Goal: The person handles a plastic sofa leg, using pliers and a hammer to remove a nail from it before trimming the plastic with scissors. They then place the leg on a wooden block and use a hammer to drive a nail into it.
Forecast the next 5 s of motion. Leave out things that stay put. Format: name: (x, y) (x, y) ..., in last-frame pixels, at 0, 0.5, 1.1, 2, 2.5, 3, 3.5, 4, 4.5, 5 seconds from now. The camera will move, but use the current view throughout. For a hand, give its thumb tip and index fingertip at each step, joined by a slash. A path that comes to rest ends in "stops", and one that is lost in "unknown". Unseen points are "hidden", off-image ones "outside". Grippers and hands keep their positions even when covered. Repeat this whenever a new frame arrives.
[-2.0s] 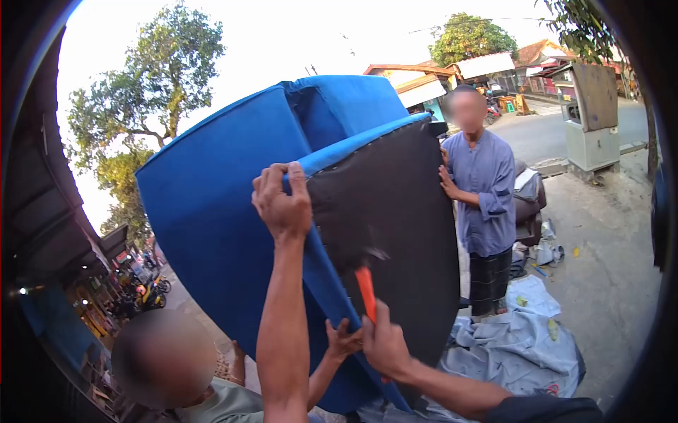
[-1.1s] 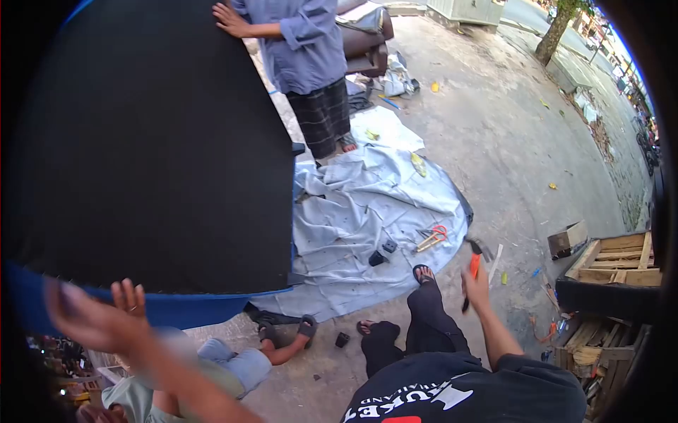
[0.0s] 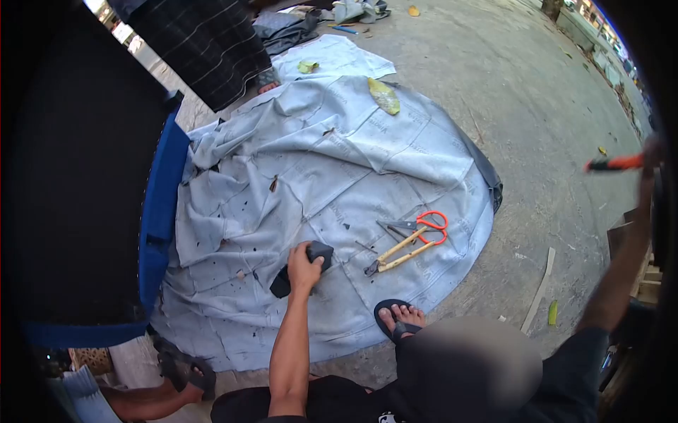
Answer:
claw hammer with orange handle: (622, 163) (531, 240) (532, 235) (508, 236) stops
black plastic sofa leg: (319, 255) (314, 260) (314, 250) (337, 273) (340, 299) (340, 302) (335, 302) (335, 302) (336, 300) (347, 289)
metal nail: hidden (364, 245) (364, 245) (365, 271) (366, 283) (342, 306) (363, 266) (375, 274) (355, 299) (361, 283)
left hand: (323, 259)/(308, 243) (286, 266)/(313, 239) (292, 255)/(317, 234) (347, 280)/(326, 262) (354, 300)/(328, 290) (357, 305)/(328, 298) (291, 289)/(268, 288) (256, 273)/(251, 274) (347, 311)/(335, 295) (352, 305)/(331, 286)

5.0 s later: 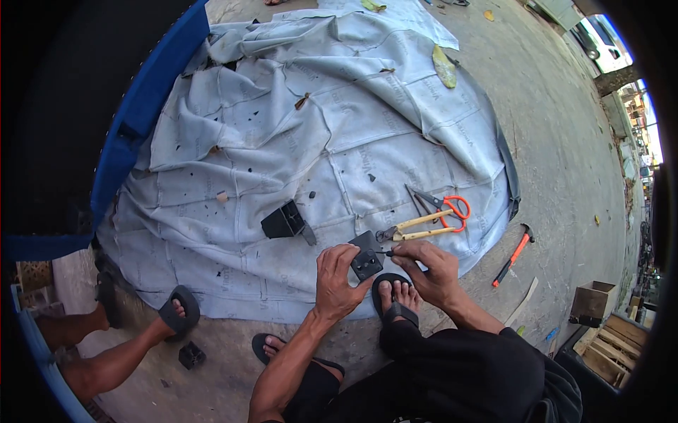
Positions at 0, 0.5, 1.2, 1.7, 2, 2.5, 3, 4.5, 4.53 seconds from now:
claw hammer with orange handle: (515, 255) (515, 255) (515, 255) (515, 255) (515, 255) (517, 255) (398, 282) (390, 266) (389, 266)
black plastic sofa leg: (366, 256) (370, 251) (373, 249) (354, 243) stops
metal nail: (382, 253) (412, 252) stops
left hand: (370, 277)/(358, 249) (377, 272)/(368, 244) (384, 270)/(376, 244) (365, 256)/(347, 234) (360, 255)/(344, 232) stops
right hand: (397, 261)/(399, 251) (395, 278)/(394, 263) (395, 272)/(392, 259) (425, 241)/(426, 223) (467, 238)/(473, 224) (512, 255)/(515, 257) (406, 291)/(410, 274) (396, 280)/(405, 271) (396, 280)/(405, 271)

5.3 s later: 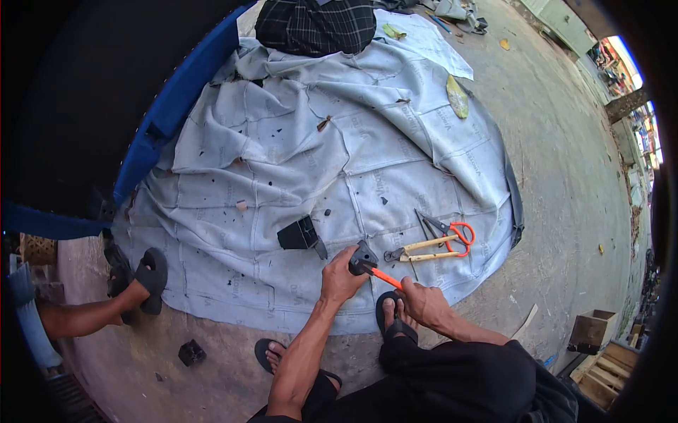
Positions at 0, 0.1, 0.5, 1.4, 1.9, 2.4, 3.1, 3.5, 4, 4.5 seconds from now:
claw hammer with orange handle: (390, 280) (389, 280) (467, 271) (472, 281) stops
black plastic sofa leg: (362, 258) (363, 256) (347, 267) (354, 270) (354, 270) (358, 273) (350, 279) stops
black plastic sofa leg: (298, 234) (298, 234) (298, 234) (277, 236) (278, 259) stops
left hand: (368, 272)/(357, 248) (368, 271)/(356, 248) (358, 277)/(338, 258) (297, 251)/(270, 224) (293, 270)/(262, 249) (364, 283)/(359, 253) (334, 224)/(329, 215) (329, 211)/(329, 196) (322, 233)/(322, 219) (319, 251)/(311, 231)
right hand: (399, 297)/(407, 289) (397, 299)/(406, 292) (460, 286)/(465, 286) (391, 234)/(389, 228) (367, 216)/(361, 208) (394, 216)/(395, 207) (402, 279)/(400, 261) (415, 273)/(414, 264) (415, 267)/(412, 259) (410, 277)/(407, 269)

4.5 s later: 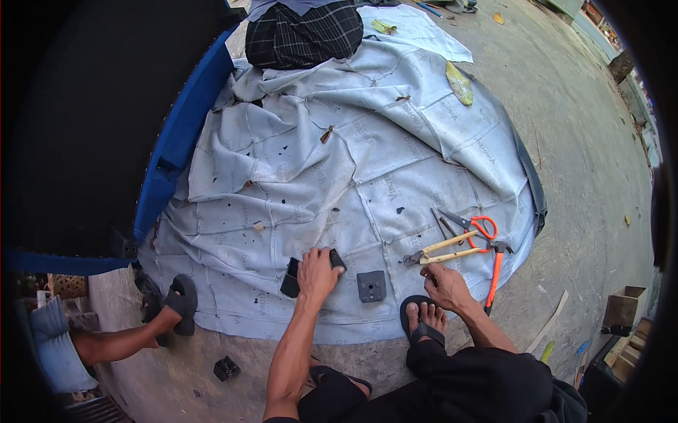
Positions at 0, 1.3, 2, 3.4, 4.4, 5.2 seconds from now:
scissors with orange handles: (472, 228) (488, 232) (429, 292) (441, 306) (477, 278) (455, 280)
flat dark plastic strip: (336, 260) (360, 255) (407, 262) (372, 258) (341, 237) (341, 237)
small dark plastic square: hidden hidden hidden hidden (460, 225) (447, 250)
left hand: (337, 263)/(327, 245) (363, 261)/(360, 251) (404, 269)/(400, 264) (388, 264)/(380, 254) (456, 227)/(456, 220) (442, 250)/(441, 247)
right hand: (429, 281)/(426, 273) (480, 241)/(486, 232) (423, 299)/(436, 291) (430, 313)/(442, 311) (460, 282)/(467, 288) (441, 280)/(454, 287)

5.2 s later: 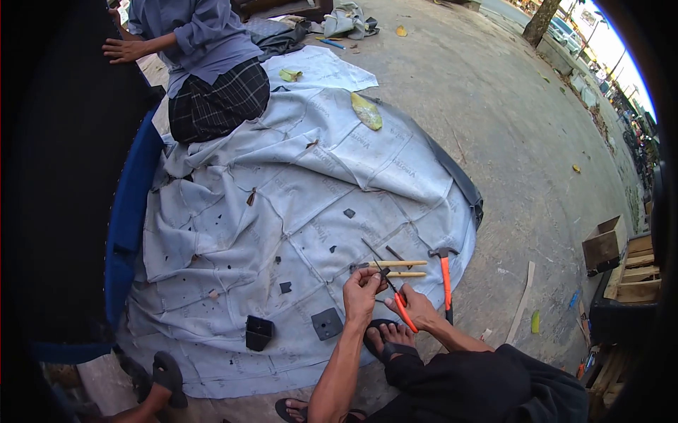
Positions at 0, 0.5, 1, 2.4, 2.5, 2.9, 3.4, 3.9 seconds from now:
scissors with orange handles: (396, 297) (415, 309) (431, 306) stops
small dark plastic square: (382, 273) (358, 290) (331, 291) (361, 301) (361, 300) (362, 299) (363, 299) hidden
metal nail: (386, 301) (386, 301) (386, 301) (379, 299) (379, 299) (375, 289) (365, 298) hidden
left hand: (377, 274)/(377, 271) (358, 291)/(357, 287) (331, 292)/(327, 288) (361, 301)/(357, 296) stops
right hand: (386, 301)/(404, 302) (416, 316)/(429, 312) (351, 221)/(354, 220) (385, 302)/(386, 295) (384, 302)/(385, 296) (378, 297)/(375, 285) (371, 303)/(371, 293) (367, 303)/(365, 291)

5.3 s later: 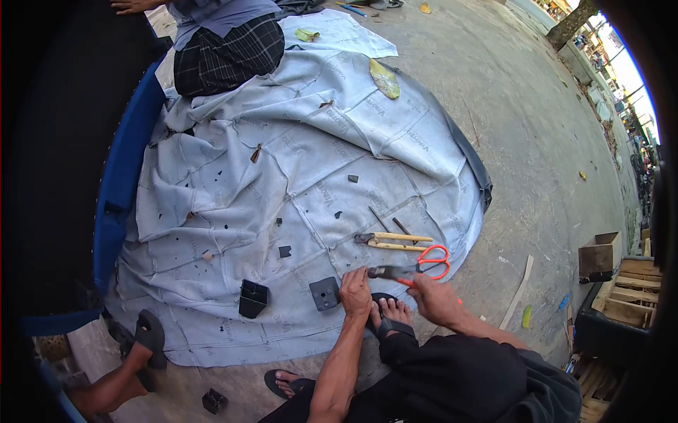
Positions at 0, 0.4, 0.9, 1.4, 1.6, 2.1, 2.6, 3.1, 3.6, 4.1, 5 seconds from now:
claw hammer with orange handle: (411, 283) (399, 286) (397, 287) (415, 279) (411, 284) (408, 280) (377, 299) (357, 306) (356, 305) (364, 302) (359, 305)
metal nail: hidden hidden hidden hidden (343, 282) (325, 296) hidden hidden hidden hidden hidden
left hand: (364, 274)/(365, 269) (363, 276)/(365, 268) (363, 274)/(364, 267) (365, 277)/(364, 272) (343, 288)/(340, 283) (324, 298)/(321, 295) (323, 299)/(321, 294) (322, 302)/(321, 294) (319, 303)/(322, 294) (322, 302)/(317, 292) (324, 300)/(320, 292)
right hand: (409, 293)/(410, 276) (397, 298)/(397, 281) (394, 298)/(398, 284) (412, 287)/(416, 274) (409, 292)/(412, 280) (406, 289)/(409, 278) (380, 308)/(377, 290) (364, 318)/(356, 302) (364, 314)/(362, 302) (370, 314)/(369, 298) (365, 317)/(366, 304)

